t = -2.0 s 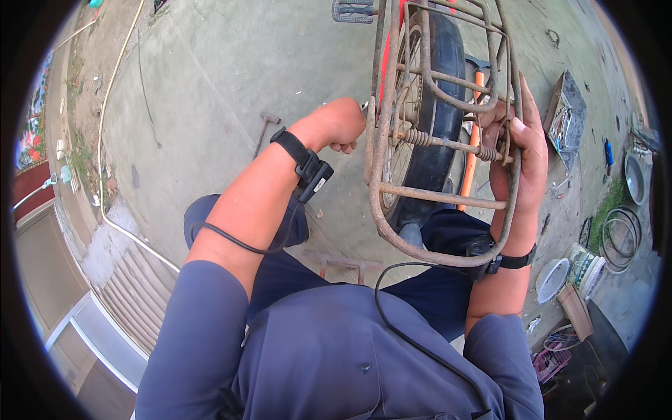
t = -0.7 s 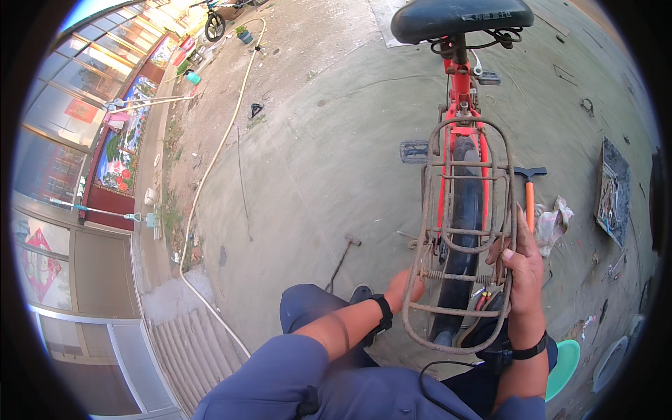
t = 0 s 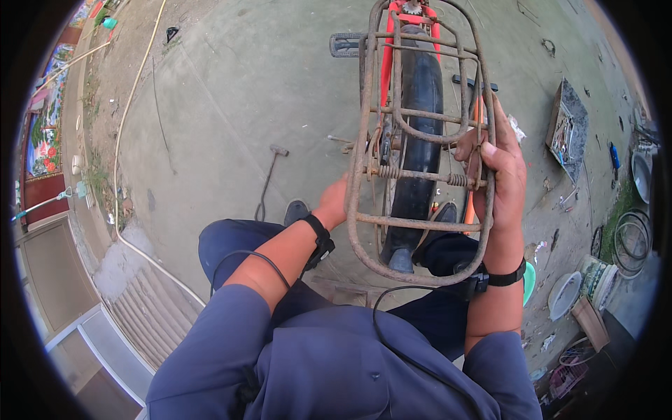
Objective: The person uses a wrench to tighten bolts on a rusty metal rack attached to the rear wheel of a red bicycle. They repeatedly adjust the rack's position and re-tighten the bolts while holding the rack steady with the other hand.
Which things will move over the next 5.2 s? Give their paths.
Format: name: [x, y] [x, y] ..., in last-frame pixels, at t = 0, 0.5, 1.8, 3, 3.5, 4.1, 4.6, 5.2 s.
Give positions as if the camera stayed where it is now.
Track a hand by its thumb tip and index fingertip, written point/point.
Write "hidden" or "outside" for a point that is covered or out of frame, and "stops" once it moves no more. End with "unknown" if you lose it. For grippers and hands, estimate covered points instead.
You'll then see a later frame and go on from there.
metal open-end wrench: hidden [350, 161] [365, 166] hidden hidden hidden hidden hidden
rusty metal bicycle rack: [422, 131] [437, 137] [435, 144] [433, 139] [430, 143] stops
left hand: [353, 190]/[351, 191] [346, 184]/[344, 176] [362, 188]/[358, 188] [355, 172]/[354, 169] [359, 191]/[356, 180] [345, 177]/[344, 165] [350, 170]/[351, 171] [357, 180]/[351, 183]
right hand: [484, 148]/[478, 95] [503, 143]/[493, 98] [505, 140]/[486, 94] [505, 138]/[489, 96] [502, 140]/[484, 96] [501, 136]/[486, 85] [501, 138]/[488, 86] [502, 137]/[485, 92]

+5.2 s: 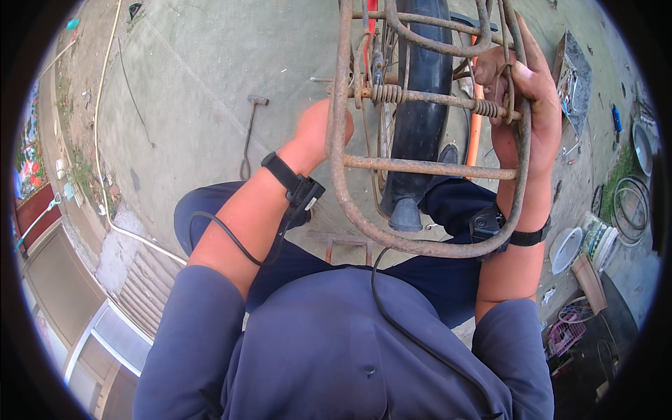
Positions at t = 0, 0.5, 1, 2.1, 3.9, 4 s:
rusty metal bicycle rack: [433, 71] [431, 68] [433, 68] [431, 66] [448, 67] [450, 68]
left hand: [346, 121]/[339, 125] [338, 132]/[334, 131] [338, 107]/[343, 99] [339, 137]/[336, 130] [347, 119]/[348, 114] [347, 120]/[347, 114]
right hand: [525, 67]/[497, 17] [524, 62]/[493, 8] [530, 62]/[498, 7] [529, 58]/[494, 3] [537, 74]/[517, 28] [538, 75]/[516, 27]

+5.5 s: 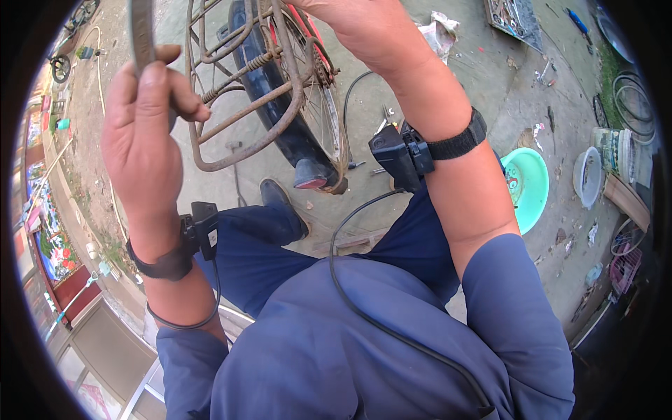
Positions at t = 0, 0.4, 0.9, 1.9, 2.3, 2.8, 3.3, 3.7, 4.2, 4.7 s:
metal open-end wrench: [143, 42] [285, 19] [388, 61] hidden hidden hidden hidden [349, 90] stops
rusty metal bicycle rack: [244, 58] [244, 58] [244, 60] [231, 38] [231, 42] [231, 70] [243, 66] [246, 65] [247, 64] [237, 62]
left hand: [149, 71]/[172, 51] [261, 47]/[272, 34] [175, 122]/[196, 96] [246, 176]/[253, 129] [246, 176]/[252, 133] [216, 183]/[238, 135] [179, 161]/[213, 135] [159, 182]/[208, 139] [161, 181]/[210, 137] [159, 183]/[200, 141]
right hand: outside outside [373, 53]/[371, 55] [366, 74]/[364, 79] [364, 73]/[361, 80] [368, 79]/[363, 84] [346, 89]/[346, 85] [341, 87]/[340, 82] stops

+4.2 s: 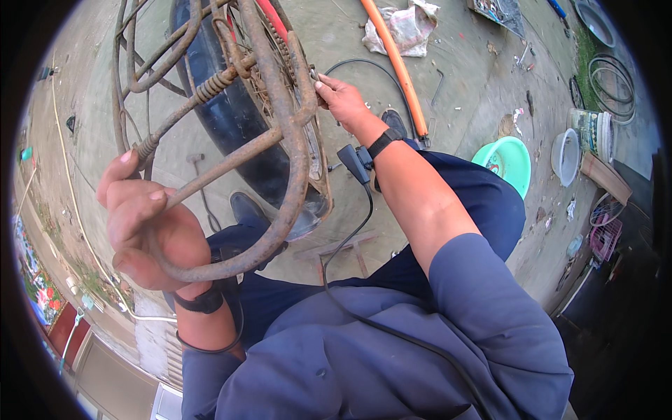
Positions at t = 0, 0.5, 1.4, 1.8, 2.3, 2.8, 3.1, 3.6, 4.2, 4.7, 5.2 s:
metal open-end wrench: [321, 88] [316, 90] [313, 88] [338, 113] [347, 92] [311, 28] [315, 32] [325, 55] [330, 96] [322, 87] [330, 86]
rusty metal bicycle rack: [197, 79] [182, 77] [189, 73] [196, 77] [190, 80] [194, 81] [196, 86] [190, 101] [186, 103] [189, 88] [176, 89]
left hand: [118, 278]/[163, 193] [117, 278]/[151, 201] [121, 268]/[154, 199] [155, 225]/[162, 190] [170, 224]/[163, 197] [170, 219]/[166, 200] [145, 259]/[168, 215] [142, 265]/[162, 226] [127, 290]/[156, 218] [124, 284]/[159, 198] [123, 285]/[152, 204]
right hand: [315, 83]/[312, 78] [311, 86]/[308, 81] [309, 85]/[304, 85] [327, 114]/[331, 115] [332, 99]/[327, 87] [300, 1]/[302, 10] outside/[307, 4] [328, 22]/[332, 35] [342, 97]/[335, 112] [327, 90]/[325, 100] [328, 93]/[327, 90]

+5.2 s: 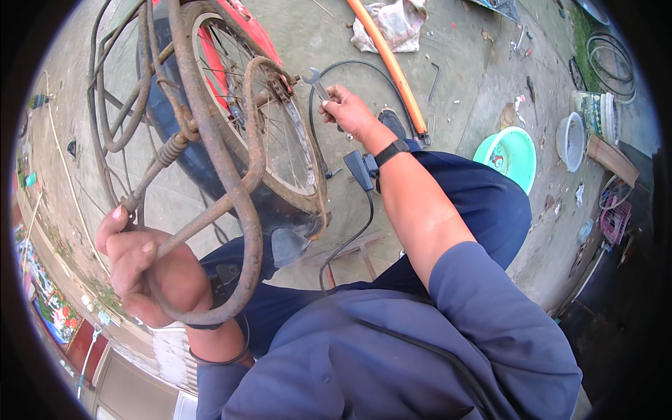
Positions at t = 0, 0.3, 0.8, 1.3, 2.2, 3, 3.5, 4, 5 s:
metal open-end wrench: [321, 92] [318, 89] [305, 93] [303, 98] hidden hidden hidden hidden hidden
rusty metal bicycle rack: [155, 131] [152, 134] [153, 136] [157, 134] [167, 125] stops
left hand: [133, 319]/[150, 243] [125, 319]/[145, 250] [128, 320]/[147, 253] [129, 321]/[148, 251] [163, 263]/[157, 237] [138, 325]/[159, 246] [154, 274]/[158, 237] [165, 257]/[159, 232] [156, 256]/[160, 238]
right hand: [320, 100]/[319, 96] [314, 94]/[310, 93] [306, 98]/[306, 95] [302, 100]/[300, 101] [320, 109]/[316, 110] [308, 99]/[306, 95] [309, 98]/[303, 102] [327, 104]/[322, 109] [310, 98]/[304, 92]

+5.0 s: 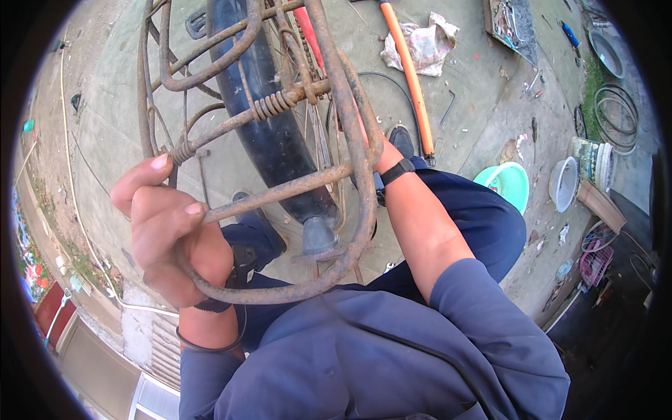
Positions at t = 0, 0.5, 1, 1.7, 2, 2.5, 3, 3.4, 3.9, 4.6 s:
metal open-end wrench: hidden hidden hidden hidden [340, 95] [340, 102] [341, 108] [341, 113] [348, 103] [338, 112]
left hand: [188, 225]/[195, 206] [219, 264]/[192, 199] [164, 263]/[191, 208] [173, 259]/[198, 204] [212, 252]/[195, 203] [215, 246]/[195, 199] [192, 256]/[193, 203] [212, 219]/[199, 202] [218, 241]/[199, 198] [210, 224]/[197, 203]
right hand: [339, 100]/[332, 93] [349, 104]/[341, 111] [343, 103]/[335, 98] [337, 98]/[335, 89] [336, 97]/[333, 111] [348, 113]/[341, 110] [336, 101]/[333, 89] [335, 100]/[327, 104] [349, 110]/[339, 113] [334, 101]/[328, 96]

